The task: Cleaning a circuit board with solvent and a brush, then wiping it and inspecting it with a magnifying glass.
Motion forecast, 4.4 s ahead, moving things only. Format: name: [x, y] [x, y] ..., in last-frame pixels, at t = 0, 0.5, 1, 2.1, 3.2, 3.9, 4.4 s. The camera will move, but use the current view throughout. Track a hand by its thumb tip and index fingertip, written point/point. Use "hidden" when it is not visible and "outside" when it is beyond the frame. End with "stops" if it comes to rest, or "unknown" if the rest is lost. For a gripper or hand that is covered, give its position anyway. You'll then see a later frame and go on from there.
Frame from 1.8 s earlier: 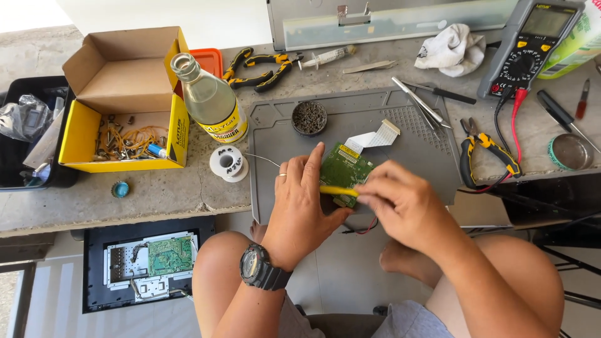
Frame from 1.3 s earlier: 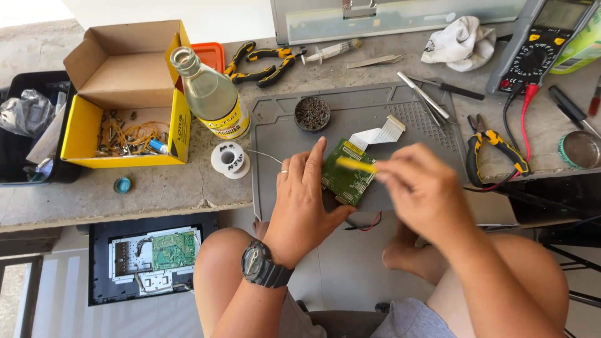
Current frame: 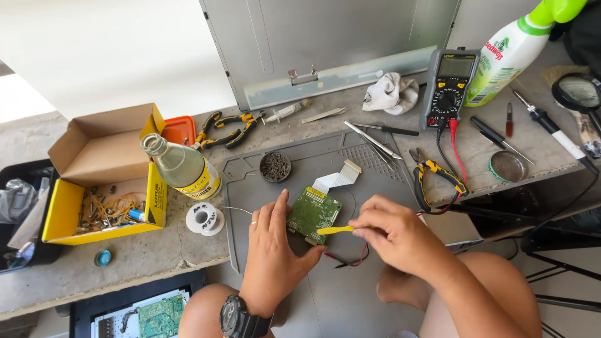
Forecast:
yellow toothbrush: [346, 229] [382, 169] [357, 174] stops
green circuit board with ribbon cable: [313, 215] [314, 212] [300, 227] stops
white solder wire spool: [204, 220] [204, 220] [204, 220] [221, 227] [183, 239] [186, 234] [186, 234]
blue bottle cap: [103, 257] [103, 257] [103, 257] [103, 257] [103, 257] [133, 191] [159, 130]
left hand: [322, 248]/[285, 192] [316, 243]/[290, 192] [265, 236]/[265, 229] [228, 245]/[204, 219] [191, 228]/[175, 237] [113, 249]/[108, 244] [139, 135]/[143, 127]
right hand: [358, 230]/[351, 230] [397, 170]/[390, 163] [348, 184]/[344, 180] [260, 254]/[250, 255] [221, 282]/[219, 284] [249, 282]/[254, 269] [162, 134]/[155, 129]

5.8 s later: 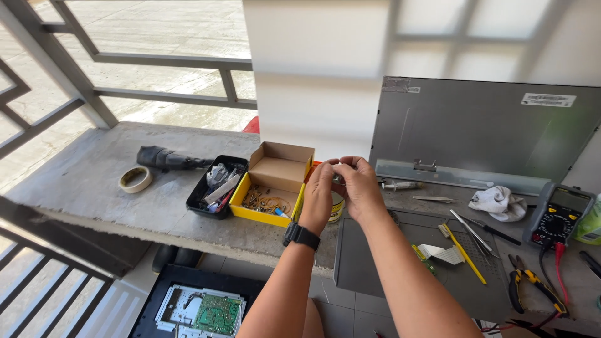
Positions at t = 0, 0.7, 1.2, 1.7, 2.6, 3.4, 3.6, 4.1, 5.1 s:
green circuit board with ribbon cable: [424, 260] [424, 260] [424, 260] [424, 260] [424, 260] [408, 268] [408, 268] [411, 262] [401, 261]
blue bottle cap: [337, 176] [302, 185] [131, 148] [138, 157] hidden hidden hidden hidden hidden
glass solvent bottle with yellow label: [335, 201] [309, 207] [148, 171] [159, 180] [184, 197] stops
white cloth: [498, 203] [498, 203] [498, 203] [498, 203] [498, 203] [483, 197] [484, 192] [446, 302] [403, 280]
left hand: [327, 167]/[338, 159] [316, 204]/[306, 184] [152, 158]/[137, 150] [160, 164]/[143, 156] [391, 313]/[396, 300] [408, 301]/[391, 243] [408, 299]/[390, 242] [430, 312]/[429, 289] [405, 297]/[390, 257]
right hand: [334, 168]/[341, 162] [339, 198]/[340, 193] unknown

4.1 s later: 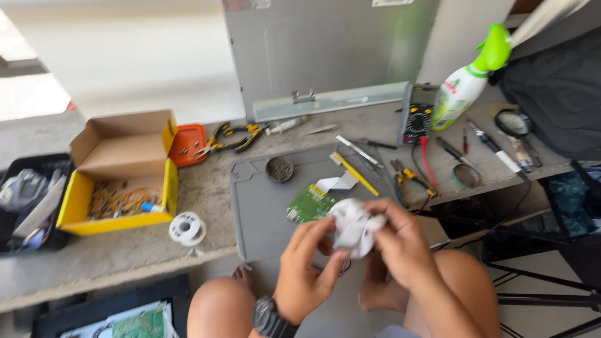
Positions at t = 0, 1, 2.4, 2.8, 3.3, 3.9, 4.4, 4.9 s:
white cloth: [353, 227] [312, 221] [331, 210] [358, 175] [342, 208] [377, 191] [333, 216] [365, 196]
left hand: [340, 248]/[334, 226] [318, 236]/[294, 203] [320, 238]/[294, 203] [321, 237]/[295, 203] [320, 237]/[295, 203] [320, 231]/[297, 202] [317, 232]/[297, 200] [312, 238]/[292, 193]
right hand: [374, 229]/[366, 211] [326, 219]/[311, 221] [329, 217]/[320, 210] [361, 178]/[362, 157] [352, 216]/[335, 213] [386, 193]/[384, 179] [343, 223]/[326, 216] [370, 194]/[370, 184]

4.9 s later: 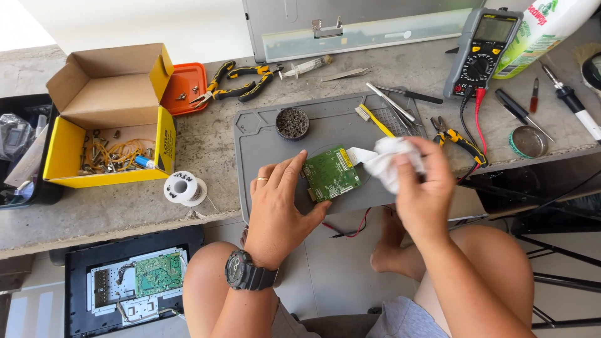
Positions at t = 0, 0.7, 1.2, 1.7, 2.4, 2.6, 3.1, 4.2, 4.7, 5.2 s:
green circuit board with ribbon cable: [331, 174] [324, 187] [332, 172] [329, 173] [334, 151] [333, 173] [329, 173] hidden [334, 170] [334, 170]
white cloth: [393, 161] [320, 176] [377, 130] [343, 154] [312, 184] [409, 110] [423, 69] stops
black magnifying glass: [593, 71] [593, 71] [593, 71] [593, 71] [593, 71] [593, 71] [593, 71] [575, 69] outside [364, 146]
left hand: [324, 206]/[303, 153] [324, 205]/[292, 143] [325, 205]/[296, 147] [327, 204]/[297, 147] [320, 204]/[297, 147] [321, 206]/[295, 147] [340, 201]/[314, 227] unknown
right hand: [400, 159]/[401, 146] [335, 168]/[312, 171] [381, 135]/[368, 114] [368, 153]/[343, 139] [328, 178]/[301, 172] [426, 118]/[429, 92] [437, 166]/[440, 137] [582, 97]/[586, 95] outside [408, 132]/[407, 135]

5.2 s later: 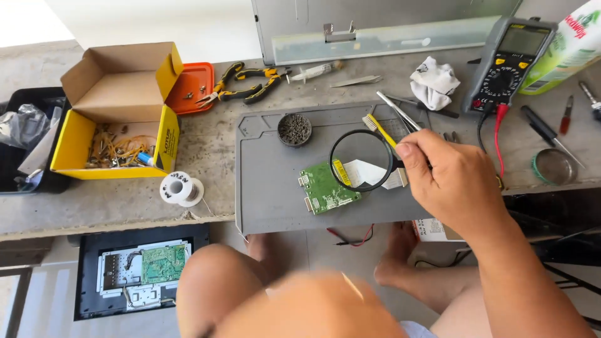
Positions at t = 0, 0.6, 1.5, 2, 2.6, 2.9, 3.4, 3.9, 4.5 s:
black magnifying glass: [362, 161] [340, 211] [365, 229] [367, 230] [368, 229] [364, 228] [358, 226] [356, 226] [353, 226]
left hand: [342, 331]/[363, 315] [296, 190]/[303, 170] [317, 221]/[309, 164] [316, 217]/[309, 163] [315, 216]/[309, 162] [315, 216]/[309, 162] [317, 212]/[308, 163] [316, 209]/[308, 163] [315, 214]/[309, 163]
right hand: [406, 151]/[406, 154] [379, 177]/[373, 169] [422, 194]/[411, 174] [424, 195]/[413, 174] [425, 191]/[413, 171] [419, 190]/[408, 171] [413, 185]/[402, 167] [412, 184]/[402, 166] [407, 185]/[398, 168]

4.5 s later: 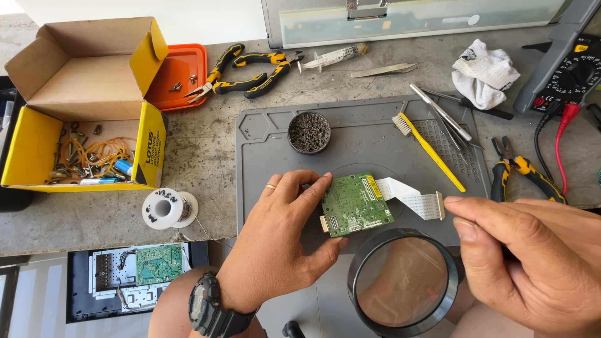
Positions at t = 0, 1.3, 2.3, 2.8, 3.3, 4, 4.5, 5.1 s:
black magnifying glass: [404, 282] [410, 283] [410, 283] [404, 273] [402, 275] [388, 275] [386, 276] [403, 266]
left hand: [339, 242]/[331, 176] [333, 241]/[331, 177] [326, 241]/[336, 184] [319, 242]/[339, 184] [323, 245]/[338, 179] [326, 245]/[337, 176] [328, 246]/[336, 177] [336, 248]/[333, 178]
right hand: [472, 220]/[459, 196] [477, 221]/[464, 196] [472, 220]/[459, 197] [468, 203]/[453, 193] [462, 204]/[447, 195] [447, 212]/[434, 198] [444, 211]/[429, 200] [464, 200]/[449, 189]

